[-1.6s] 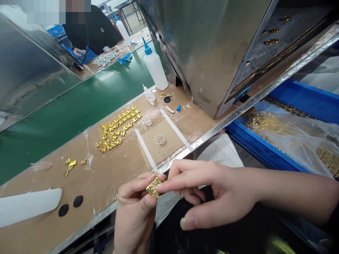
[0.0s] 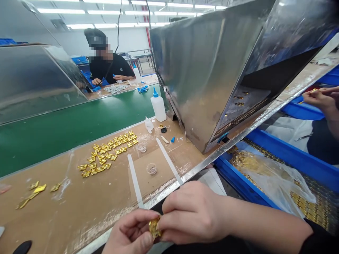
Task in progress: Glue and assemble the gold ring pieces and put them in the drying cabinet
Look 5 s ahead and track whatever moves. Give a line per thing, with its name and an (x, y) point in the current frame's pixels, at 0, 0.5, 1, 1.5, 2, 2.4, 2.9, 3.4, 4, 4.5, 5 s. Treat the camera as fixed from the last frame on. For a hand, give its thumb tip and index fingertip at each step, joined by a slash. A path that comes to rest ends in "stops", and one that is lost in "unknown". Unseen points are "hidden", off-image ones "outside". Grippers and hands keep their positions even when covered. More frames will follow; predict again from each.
gold square ring piece: (155, 228) (157, 229) (126, 224) (106, 246) (107, 247) (112, 240) (123, 243) (129, 242) (125, 235) (128, 232) (130, 234)
small knife with tape-wrapped handle: (164, 139) (164, 139) (157, 141) (145, 146) (132, 225) (148, 218) (140, 238) (150, 232) (156, 220) stops
right hand: (163, 246)/(160, 224) outside/(163, 229) (160, 141)/(163, 137) (143, 148)/(148, 151) (135, 237)/(132, 232) (143, 233)/(136, 222) (144, 241)/(143, 240) (146, 240)/(148, 239) (141, 232)/(147, 238) (143, 226)/(147, 236) (147, 230)/(159, 240)

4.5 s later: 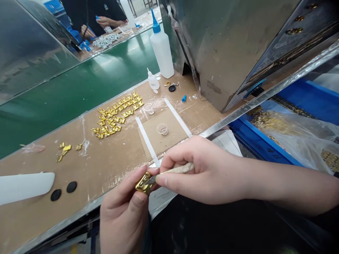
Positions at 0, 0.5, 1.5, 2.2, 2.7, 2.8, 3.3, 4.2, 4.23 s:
gold square ring piece: (145, 183) (147, 185) (144, 177) (147, 177) (151, 179) (152, 180) (149, 180) (149, 163) (150, 163)
small knife with tape-wrapped handle: (172, 172) (171, 173) (163, 170) (167, 169) (171, 168) (171, 168) (167, 170) (163, 159) (164, 159)
left hand: (143, 189)/(136, 170) (153, 187)/(139, 172) (145, 183)/(140, 167) (148, 183)/(143, 167) (152, 184)/(144, 168) (153, 185)/(144, 169) (152, 186)/(141, 170) (154, 168)/(141, 155) (155, 168)/(142, 156)
right hand: (159, 180)/(164, 187) (163, 183)/(178, 192) (153, 182)/(153, 187) (158, 177)/(158, 182) (164, 178)/(162, 183) (164, 178)/(164, 184) (162, 180)/(166, 186) (159, 166)/(163, 174) (160, 167)/(164, 173)

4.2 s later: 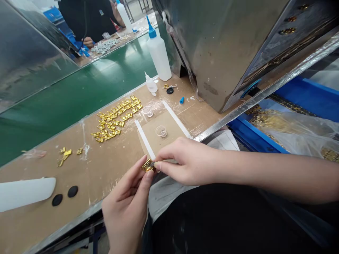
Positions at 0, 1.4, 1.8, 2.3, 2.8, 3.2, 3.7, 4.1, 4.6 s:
gold square ring piece: (148, 166) (161, 175) (159, 173) (158, 168) (162, 170) (163, 171) (162, 168) (161, 160) (158, 159)
small knife with tape-wrapped handle: (162, 162) (172, 169) (169, 169) (170, 164) (172, 164) (172, 164) (174, 164) (172, 158) (170, 158)
left hand: (154, 171)/(141, 159) (163, 182)/(160, 169) (160, 180)/(157, 167) (161, 175)/(155, 160) (160, 179)/(160, 163) (162, 180)/(163, 162) (161, 174)/(161, 162) (162, 166)/(161, 156) (158, 166)/(156, 154)
right hand: (159, 169)/(163, 176) (170, 173)/(180, 180) (165, 173)/(170, 182) (164, 168)/(168, 174) (167, 170)/(174, 178) (171, 169)/(174, 178) (165, 169)/(171, 177) (166, 163)/(170, 168) (162, 162)/(166, 169)

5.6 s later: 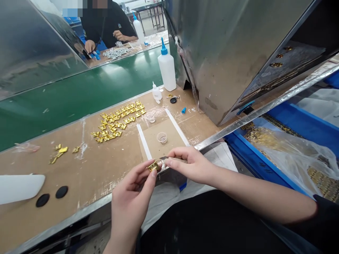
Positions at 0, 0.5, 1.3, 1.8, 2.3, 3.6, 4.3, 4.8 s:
gold square ring piece: (155, 167) (156, 165) (148, 173) (147, 173) (149, 176) (147, 176) (144, 176) (142, 174)
small knife with tape-wrapped handle: (171, 160) (169, 159) (161, 164) (162, 173) (163, 176) (160, 175) (156, 176) (155, 175)
left hand: (158, 169)/(152, 161) (158, 168)/(155, 171) (143, 161)/(154, 181) (147, 164)/(151, 174) (149, 168)/(152, 176) (147, 174)/(151, 176) (144, 172)/(151, 179) (140, 170)/(147, 177)
right hand: (163, 165)/(164, 168) (155, 168)/(158, 167) (156, 166)/(159, 176) (155, 177)/(167, 187) (157, 179)/(169, 190) (154, 179)/(160, 193) (152, 181)/(166, 192) (150, 180)/(161, 190)

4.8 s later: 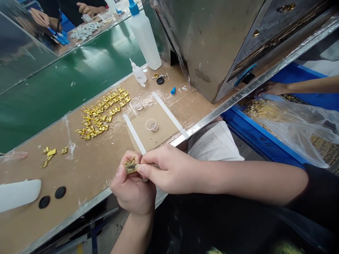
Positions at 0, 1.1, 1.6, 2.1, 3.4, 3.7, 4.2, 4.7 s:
gold square ring piece: (130, 167) hidden hidden (103, 121) (121, 105) (113, 105) (116, 107) (130, 114)
small knife with tape-wrapped handle: (141, 167) hidden (185, 97) (185, 97) hidden hidden hidden hidden
thin wooden toothpick: (176, 102) (176, 102) (176, 102) (176, 102) (141, 104) stops
right hand: (137, 172)/(152, 181) (181, 110)/(177, 94) (222, 126)/(214, 124) (172, 120)/(178, 129) (139, 101)/(148, 103) stops

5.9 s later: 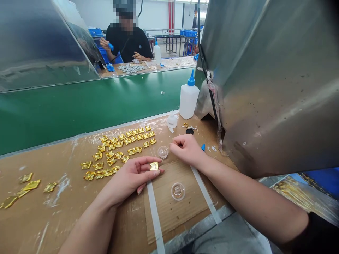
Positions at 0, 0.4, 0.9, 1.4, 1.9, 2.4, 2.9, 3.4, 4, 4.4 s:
thin wooden toothpick: (167, 149) (166, 150) (164, 157) (163, 159) (163, 160) (162, 161) (167, 150) (167, 149) (162, 162) (162, 161)
left hand: (162, 170)/(162, 163) (167, 167)/(164, 163) (168, 167)/(163, 163) (167, 168)/(162, 163) (168, 169)/(163, 163) (169, 172)/(162, 164) (169, 167)/(161, 163) stops
right hand: (171, 146)/(182, 151) (169, 150)/(178, 154) (170, 151)/(182, 155) (168, 158)/(178, 161) (168, 157)/(178, 160) (167, 159)/(178, 163) (170, 148)/(181, 153) (170, 147)/(183, 152) (166, 161)/(179, 162) (166, 160)/(178, 162)

